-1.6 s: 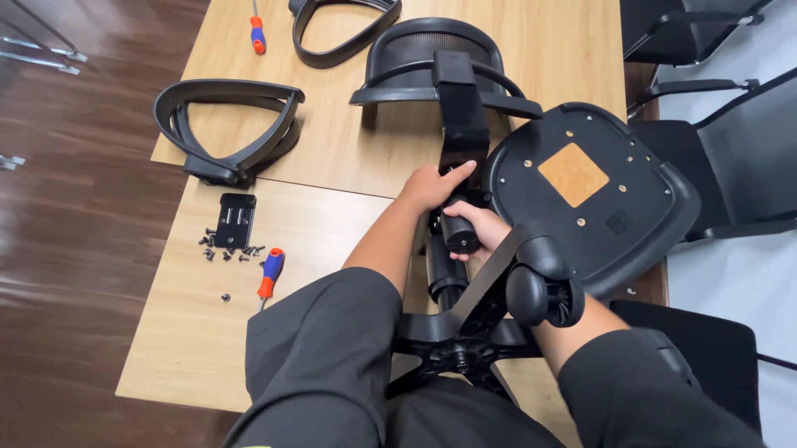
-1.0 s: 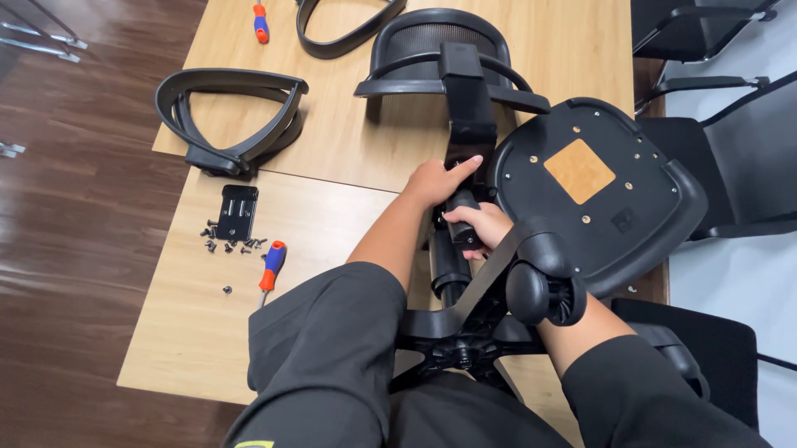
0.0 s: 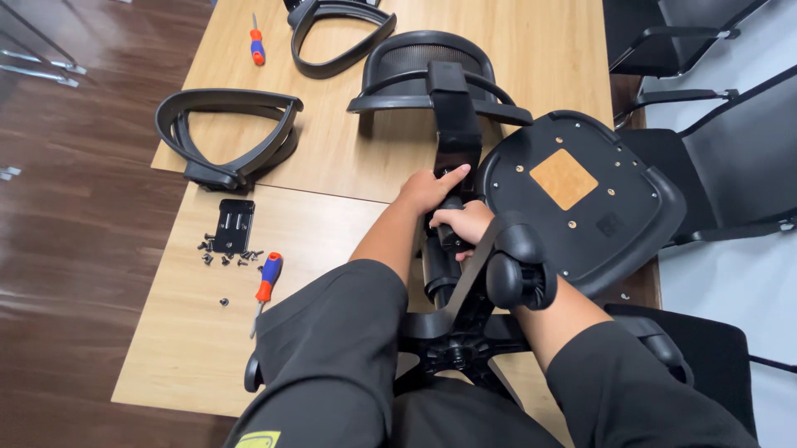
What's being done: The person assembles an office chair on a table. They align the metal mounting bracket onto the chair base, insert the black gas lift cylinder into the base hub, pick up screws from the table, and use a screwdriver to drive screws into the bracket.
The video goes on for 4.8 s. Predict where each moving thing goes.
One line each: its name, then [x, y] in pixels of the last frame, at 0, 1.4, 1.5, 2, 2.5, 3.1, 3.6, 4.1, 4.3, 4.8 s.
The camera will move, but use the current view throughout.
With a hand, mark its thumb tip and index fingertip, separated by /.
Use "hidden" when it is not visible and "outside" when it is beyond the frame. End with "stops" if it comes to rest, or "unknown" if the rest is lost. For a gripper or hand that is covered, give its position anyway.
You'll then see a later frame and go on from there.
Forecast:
blue and orange screwdriver: [267, 284] [267, 284] [267, 284] [267, 284] [267, 284] [267, 284] [268, 263] [281, 263] [301, 253] [340, 242]
black five-star chair base with casters: [457, 351] [464, 352] [466, 357] [499, 325] stops
black cylindrical knob: [451, 224] [462, 230] [463, 237] [497, 207] stops
left hand: [466, 170]/[448, 188] [471, 188]/[459, 182] [473, 189]/[457, 183] [403, 181]/[387, 170] [261, 247]/[257, 248] [282, 252]/[275, 245] [282, 247]/[276, 246] [279, 248]/[269, 247] [276, 246]/[268, 243] [300, 244]/[298, 236]
right hand: [432, 222]/[447, 234] [455, 229]/[446, 226] [460, 246]/[450, 227] [467, 183]/[474, 178] [310, 259]/[316, 231] [316, 260]/[296, 249] [303, 260]/[294, 249] [321, 261]/[311, 248] [338, 256]/[333, 242] [363, 255]/[373, 249]

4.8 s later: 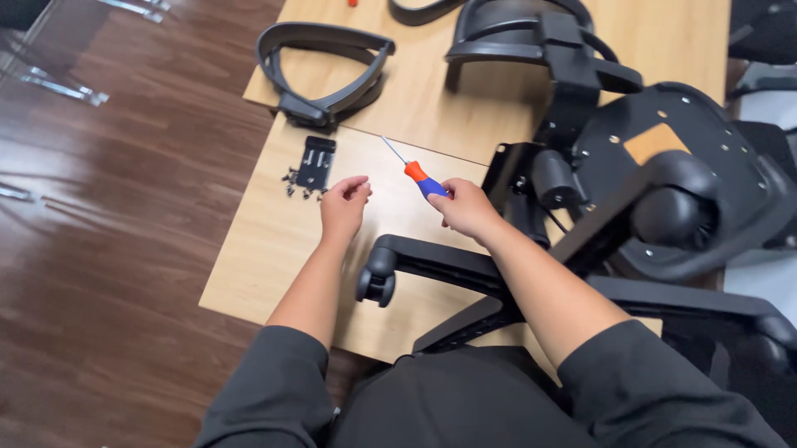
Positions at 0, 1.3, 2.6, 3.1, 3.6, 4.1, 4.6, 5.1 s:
blue and orange screwdriver: [420, 177] [590, 133] [661, 142] [638, 169] [659, 213] [655, 238] [645, 234] [642, 236]
left hand: [365, 184]/[363, 177] [525, 200]/[531, 193] [564, 198]/[566, 197] [594, 191]/[604, 194] [585, 197]/[586, 192] [575, 186]/[578, 187] [581, 184]/[584, 181] [585, 183]/[586, 181]
right hand: [432, 199]/[438, 197] [577, 157]/[572, 158] [666, 169]/[651, 172] [631, 204]/[631, 196] [660, 247]/[668, 236] [664, 270]/[681, 258] [644, 266]/[669, 250] [637, 270]/[667, 253]

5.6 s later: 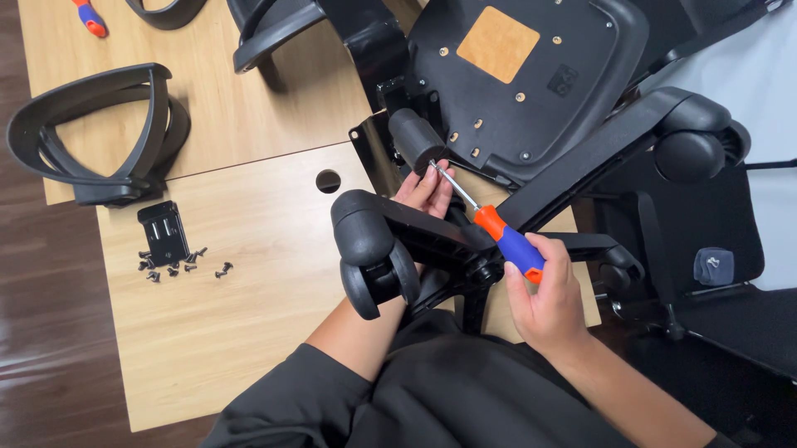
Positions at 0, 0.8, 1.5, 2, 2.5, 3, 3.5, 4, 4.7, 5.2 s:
left hand: [431, 170]/[435, 159] [428, 173]/[431, 161] [427, 168]/[435, 161] [426, 164]/[435, 161] [431, 169]/[436, 159] [435, 174]/[449, 166] [438, 173]/[448, 166] [445, 174]/[453, 164] stops
right hand: [508, 266]/[530, 237] [503, 270]/[523, 236] [501, 260]/[516, 223] [511, 248]/[534, 213] [503, 257]/[528, 228] [502, 256]/[519, 236] [502, 251]/[517, 236] [510, 254]/[522, 240] [504, 267]/[524, 238] [514, 263]/[534, 241]

